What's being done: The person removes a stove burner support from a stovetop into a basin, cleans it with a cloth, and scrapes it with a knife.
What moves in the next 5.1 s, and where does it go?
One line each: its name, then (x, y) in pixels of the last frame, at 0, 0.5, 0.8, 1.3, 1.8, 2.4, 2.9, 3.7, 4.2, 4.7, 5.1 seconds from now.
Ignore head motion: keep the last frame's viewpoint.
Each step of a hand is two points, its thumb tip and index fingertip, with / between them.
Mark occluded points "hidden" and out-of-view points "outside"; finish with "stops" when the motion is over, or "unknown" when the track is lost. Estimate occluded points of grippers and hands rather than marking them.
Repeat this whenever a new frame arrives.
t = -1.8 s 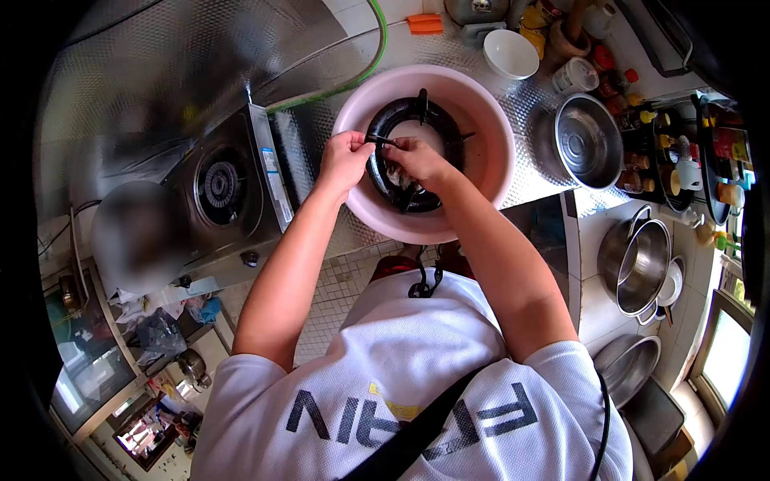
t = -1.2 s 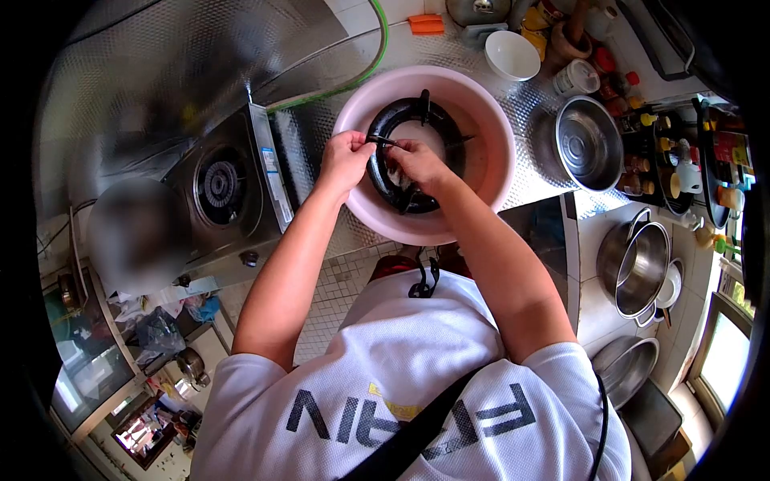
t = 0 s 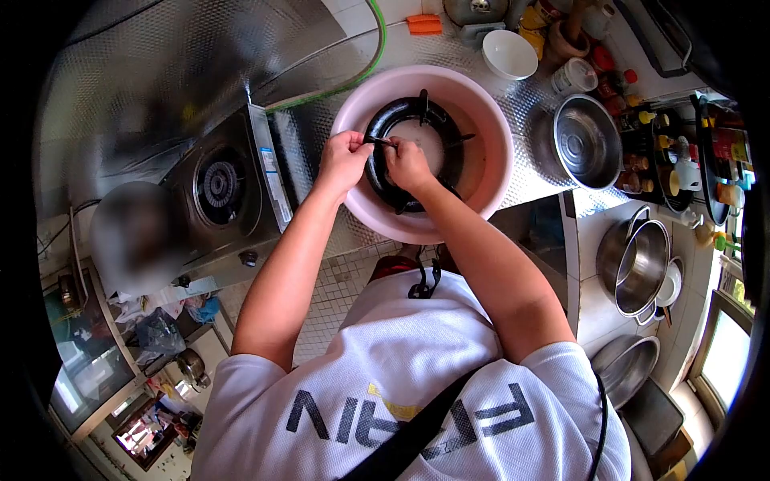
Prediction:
small wet grayish cloth: (402, 160) (405, 151) (407, 161) (391, 159) (393, 160) (403, 140) (399, 159) (392, 103) (392, 96) (395, 132) (416, 148)
right hand: (385, 144)/(385, 146) (402, 153)/(416, 132) (403, 165)/(401, 155) (393, 171)/(383, 162) (398, 181)/(386, 164) (385, 167)/(383, 150) (396, 174)/(400, 169) (393, 112)/(390, 108) (382, 99)/(386, 94) (398, 136)/(391, 128) (419, 164)/(423, 154)

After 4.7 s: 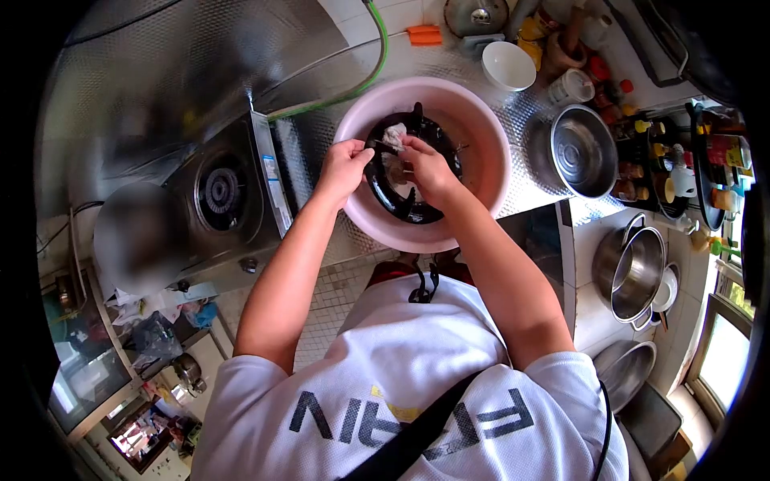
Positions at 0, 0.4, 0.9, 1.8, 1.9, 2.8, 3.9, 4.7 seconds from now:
black round stove burner support: (413, 166) (414, 166) (420, 168) (410, 158) (413, 159) (417, 162) (404, 162) (399, 151)
small wet grayish cloth: (396, 143) (417, 159) (423, 156) (387, 174) (396, 171) (395, 174) (430, 167) (424, 154)
left hand: (373, 149)/(372, 148) (358, 147)/(366, 144) (369, 162)/(374, 149) (383, 156)/(378, 151) (386, 158)/(377, 153) (385, 152)/(379, 143) (380, 145)/(367, 146) (378, 126)/(380, 129)
right hand: (400, 147)/(392, 139) (419, 175)/(423, 165) (434, 166)/(433, 155) (395, 191)/(386, 183) (399, 181)/(395, 176) (402, 190)/(391, 185) (443, 156)/(442, 150) (421, 197)/(418, 182)

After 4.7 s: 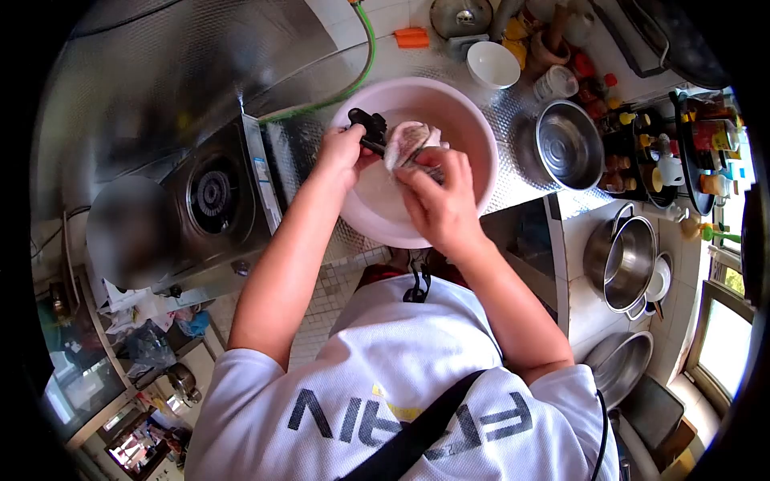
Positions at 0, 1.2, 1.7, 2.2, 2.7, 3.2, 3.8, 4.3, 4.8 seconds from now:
black round stove burner support: (387, 147) (383, 170) (379, 164) (398, 158) (400, 159) (404, 160) (402, 159) stops
small wet grayish cloth: (411, 146) (420, 131) (421, 117) (407, 169) (396, 180) (414, 187) (400, 186) (406, 143) (368, 161)
left hand: (366, 124)/(369, 126) (349, 159)/(346, 164) (348, 161)/(344, 153) (362, 143)/(361, 141) (362, 155)/(361, 153) (366, 156)/(364, 153) (367, 162)/(364, 158) (360, 154)/(360, 151) (357, 140)/(361, 142)
right hand: (409, 187)/(406, 173) (433, 111)/(437, 110) (432, 134)/(427, 114) (397, 192)/(393, 181) (397, 183)/(396, 182) (385, 219)/(378, 204) (402, 184)/(407, 176) (407, 148)/(412, 137) (371, 188)/(364, 178)

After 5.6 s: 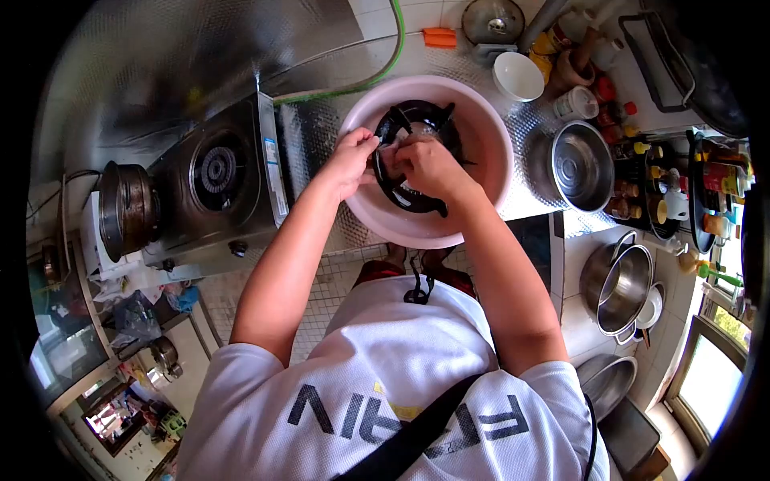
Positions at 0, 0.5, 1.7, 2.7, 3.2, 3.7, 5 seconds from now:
black round stove burner support: (417, 156) (425, 157) (424, 173) (423, 158) (420, 156) (402, 153) (415, 161)
small wet grayish cloth: (395, 158) (417, 155) (452, 118) (454, 105) (452, 103) (409, 158) (413, 131)
left hand: (378, 137)/(379, 141) (383, 144)/(389, 138) (420, 148)/(434, 145) (416, 149)/(421, 138) (413, 147)/(417, 137) (364, 133)/(384, 129) (389, 136)/(399, 130)
right hand: (403, 167)/(397, 165) (428, 161)/(432, 149) (452, 123)/(459, 110) (460, 114)/(461, 101) (455, 112)/(458, 100) (424, 165)/(422, 155) (409, 133)/(416, 132)

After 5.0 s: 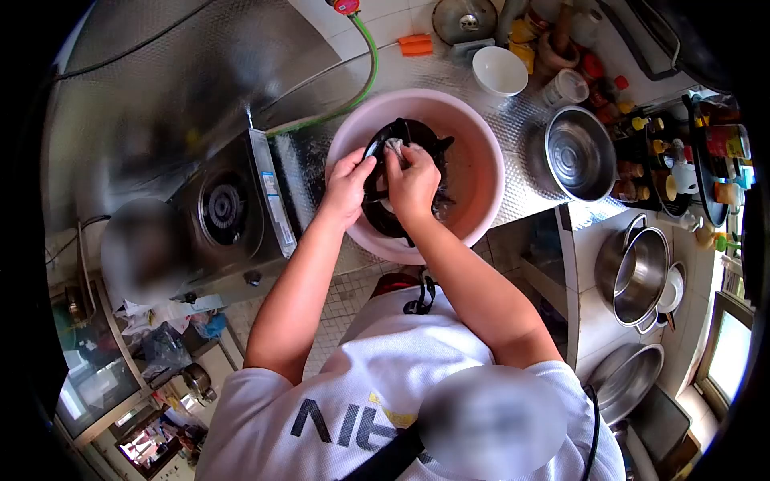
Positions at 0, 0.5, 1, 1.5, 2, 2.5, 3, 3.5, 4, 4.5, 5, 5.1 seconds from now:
small wet grayish cloth: (393, 149) (381, 162) (386, 151) (384, 181) (394, 177) (401, 188) (435, 178) (435, 181) (391, 170) (382, 179) (387, 193) (386, 200)
left hand: (372, 158)/(382, 150) (364, 155)/(374, 146) (363, 155)/(373, 146) (363, 157)/(370, 152) (366, 163)/(365, 157) (370, 159)/(360, 155) (363, 170)/(374, 148) (363, 165)/(372, 146) stops
right hand: (390, 153)/(398, 149) (389, 178)/(376, 167) (383, 173)/(380, 150) (386, 177)/(397, 178) (391, 176)/(404, 172) (397, 193)/(405, 180) (442, 167)/(444, 174) (443, 170)/(447, 175) (379, 180)/(374, 176) (387, 167)/(375, 177) (387, 194)/(394, 188) (382, 189)/(381, 192)

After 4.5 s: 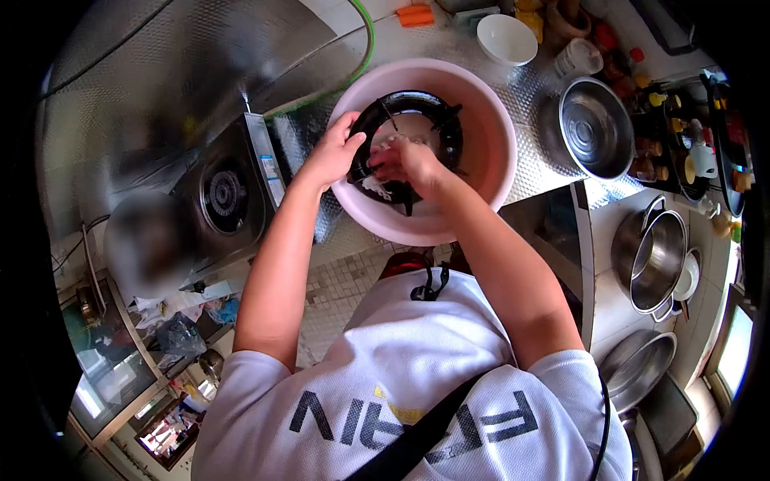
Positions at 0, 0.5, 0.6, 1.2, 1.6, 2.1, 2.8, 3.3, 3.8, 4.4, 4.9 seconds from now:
small wet grayish cloth: (385, 156) (391, 171) (390, 179) (378, 173) (377, 168) (374, 165) (377, 164) (373, 161) (370, 146) (374, 150) (386, 160)
right hand: (389, 143)/(377, 154) (391, 172)/(398, 166) (384, 166)/(385, 170) (387, 151)/(382, 154) (377, 154)/(373, 151) (385, 160)/(380, 148) (379, 167)/(379, 148) (383, 165)/(371, 151) (389, 164)/(371, 136) (391, 161)/(369, 140) (399, 165)/(393, 168)

